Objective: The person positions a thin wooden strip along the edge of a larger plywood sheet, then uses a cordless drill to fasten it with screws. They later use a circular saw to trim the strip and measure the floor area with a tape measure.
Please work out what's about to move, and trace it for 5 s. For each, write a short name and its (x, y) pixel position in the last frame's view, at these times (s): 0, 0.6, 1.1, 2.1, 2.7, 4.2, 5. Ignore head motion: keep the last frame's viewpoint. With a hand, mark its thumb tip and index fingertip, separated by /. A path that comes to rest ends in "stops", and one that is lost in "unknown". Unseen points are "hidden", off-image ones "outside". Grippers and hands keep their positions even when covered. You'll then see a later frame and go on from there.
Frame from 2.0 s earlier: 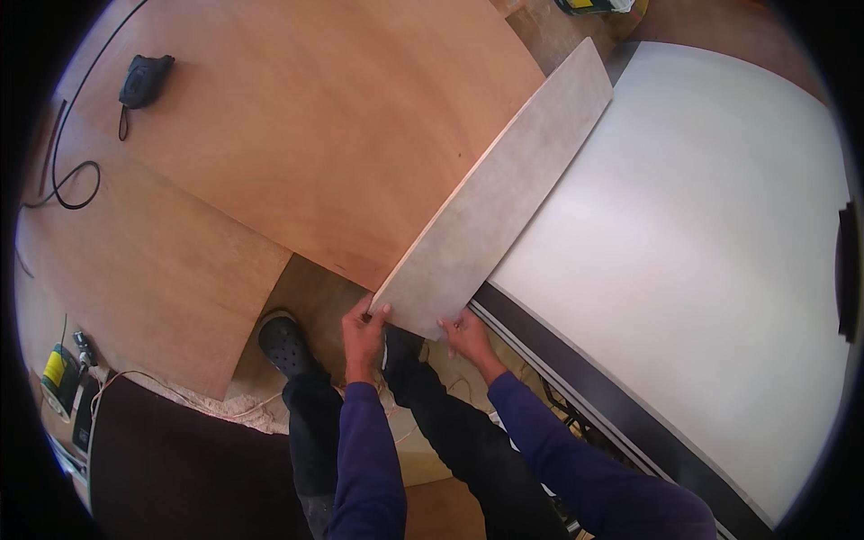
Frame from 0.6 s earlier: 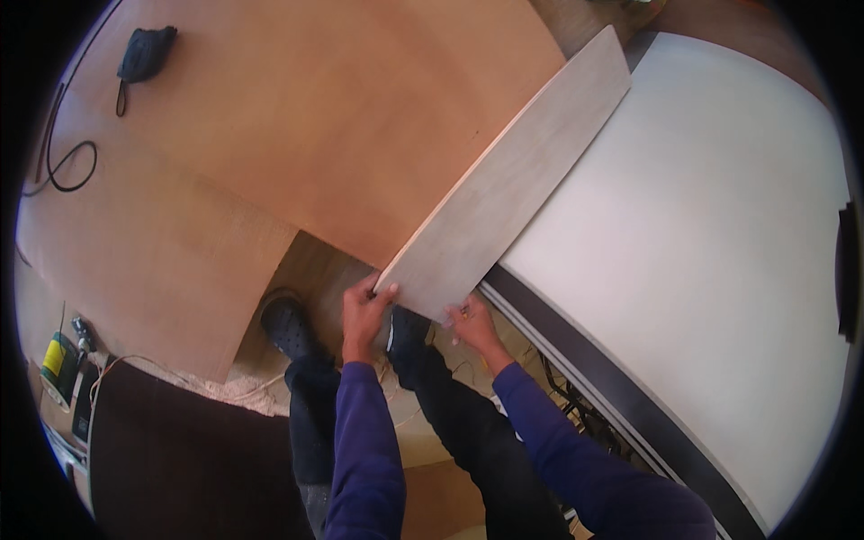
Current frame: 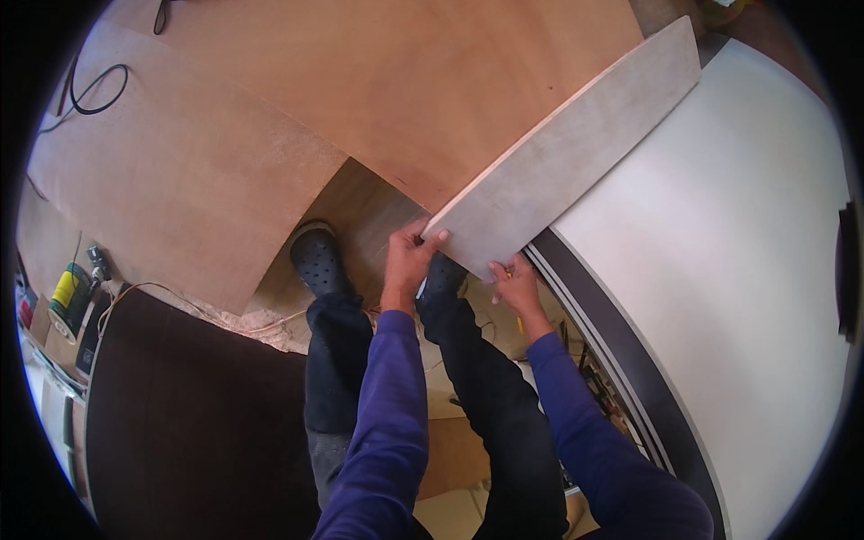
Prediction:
yellow pencil: (520, 323) (522, 322) (507, 272) (521, 319) hidden (702, 70) (698, 73)
left hand: (446, 233)/(443, 221) (448, 233)/(445, 224) (444, 234)/(437, 220) (449, 233)/(442, 219) (443, 244)/(434, 228) (440, 238)/(431, 235) (444, 238)/(435, 228)
right hand: (490, 265)/(498, 267) (493, 263)/(502, 267) (489, 264)/(495, 264) (490, 258)/(498, 263) (627, 60)/(650, 73) (649, 25)/(648, 21) (645, 15)/(644, 13)

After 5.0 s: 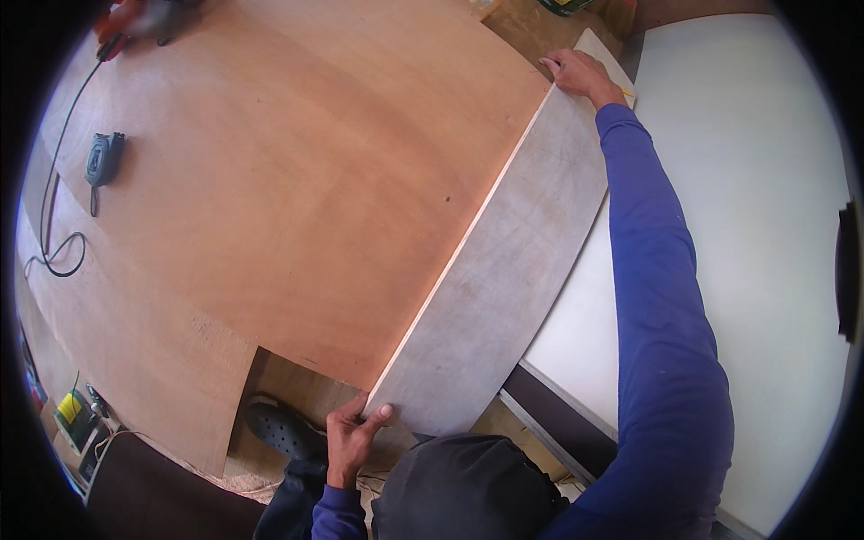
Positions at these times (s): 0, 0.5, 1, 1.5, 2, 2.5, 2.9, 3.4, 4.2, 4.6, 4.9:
pale plywood strip: (510, 246) (511, 246) (514, 248) (514, 248) (514, 270) (514, 266) (517, 269) (515, 270) (512, 258) (511, 259) (507, 278)
right hand: (544, 60)/(545, 60) (542, 57)/(543, 56) (546, 60)/(546, 59) (545, 59)/(547, 59) (558, 48)/(558, 43) (559, 47)/(555, 42) (558, 44)/(554, 40) (559, 48)/(557, 45) (551, 60)/(553, 62) (557, 64)/(554, 61) (554, 39)/(555, 28)

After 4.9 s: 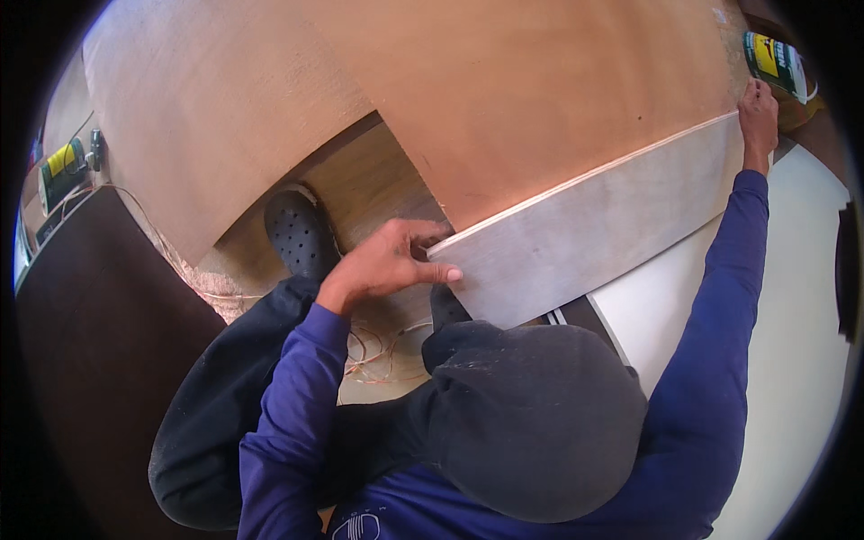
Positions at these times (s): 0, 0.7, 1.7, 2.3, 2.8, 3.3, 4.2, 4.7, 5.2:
pale plywood strip: (621, 213) (677, 200) stops
left hand: (456, 275)/(449, 242) (376, 236)/(361, 187) outside outside unknown
right hand: (747, 83)/(752, 77) (701, 106)/(693, 109) (522, 514)/(500, 517) outside outside outside outside unknown

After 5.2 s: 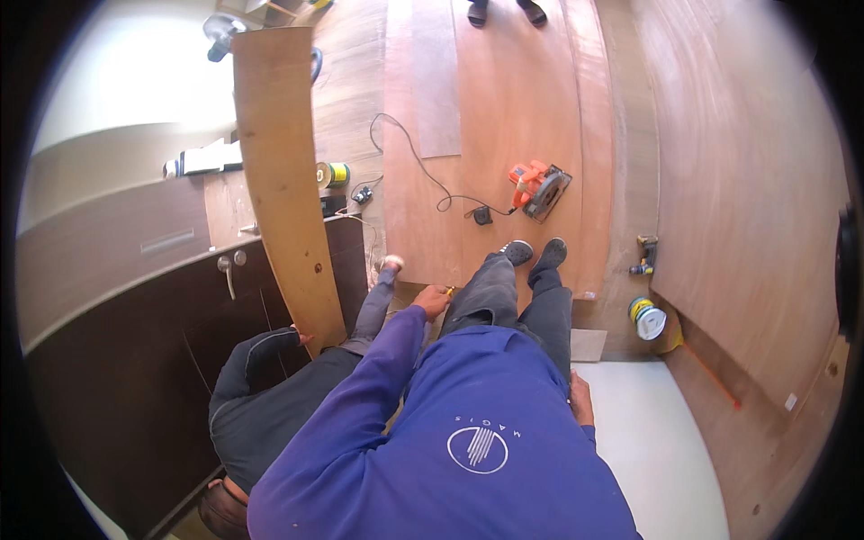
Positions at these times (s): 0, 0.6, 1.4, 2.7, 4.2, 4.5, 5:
left hand: (450, 297)/(450, 301) (450, 334)/(458, 330) (443, 276)/(449, 272) (372, 120)/(371, 116) (307, 220)/(306, 223) (316, 212)/(317, 214) (369, 149)/(370, 151)
right hand: (571, 370)/(561, 378) (625, 282)/(621, 290) (586, 224)/(583, 227) (432, 15)/(443, 16) (337, 40)/(342, 38) (332, 46)/(336, 42) (284, 134)/(287, 131)

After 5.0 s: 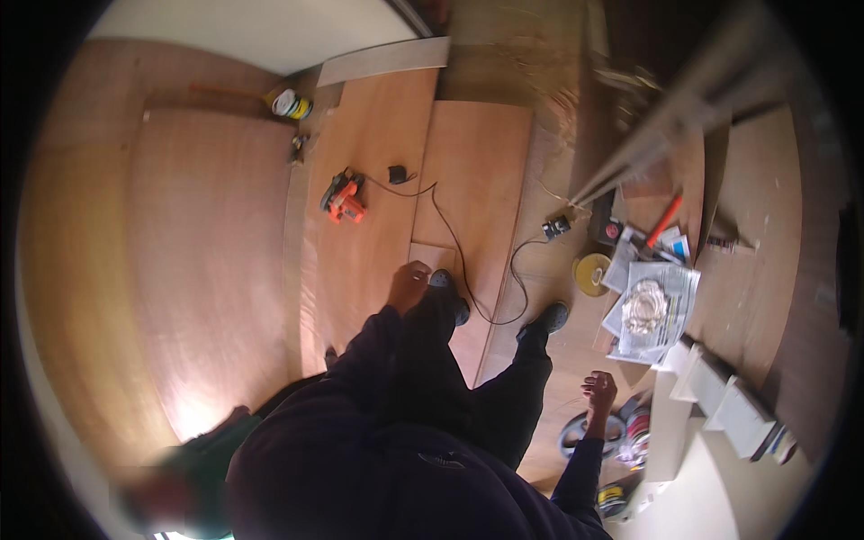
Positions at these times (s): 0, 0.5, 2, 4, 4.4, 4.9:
gray and yellow cordless drill: (298, 146) (298, 146) (298, 146) (296, 147) (287, 143) (266, 68)
left hand: (426, 276)/(428, 273) (349, 312)/(347, 313) (281, 151)/(283, 149) (307, 166)/(296, 165) (295, 157)/(300, 160) (264, 91)/(291, 90)
right hand: (596, 373)/(592, 374) (517, 312)/(524, 318) (326, 103)/(331, 102) (357, 141)/(359, 147) (343, 127)/(345, 133) (287, 70)/(284, 88)

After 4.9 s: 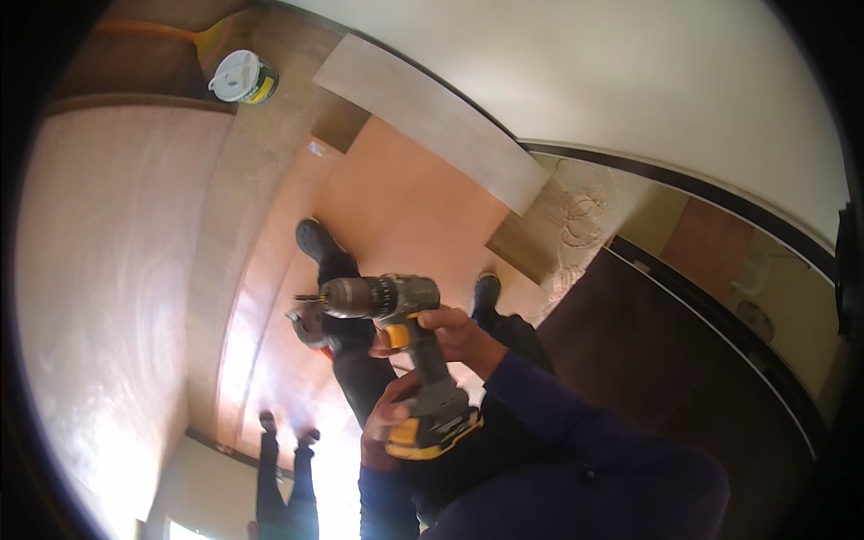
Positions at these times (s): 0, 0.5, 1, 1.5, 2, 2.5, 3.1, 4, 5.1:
gray and yellow cordless drill: (412, 344) (578, 309) (491, 187) (527, 180) (498, 165) (462, 126) (453, 115) stops
small screw: hidden hidden (471, 164) (483, 166) (476, 158) (461, 140) (445, 121) stops
left hand: (395, 398)/(426, 367) (450, 277)/(451, 271) (453, 160)/(461, 159) (472, 164)/(479, 161) (464, 152)/(472, 152) (440, 123)/(446, 117) (439, 120)/(444, 114) stops
right hand: (427, 313)/(382, 314) (555, 294)/(549, 274) (522, 217)/(520, 203) (540, 199)/(533, 190) (519, 187)/(513, 173) (479, 138)/(480, 135) (468, 124)/(468, 122) stops

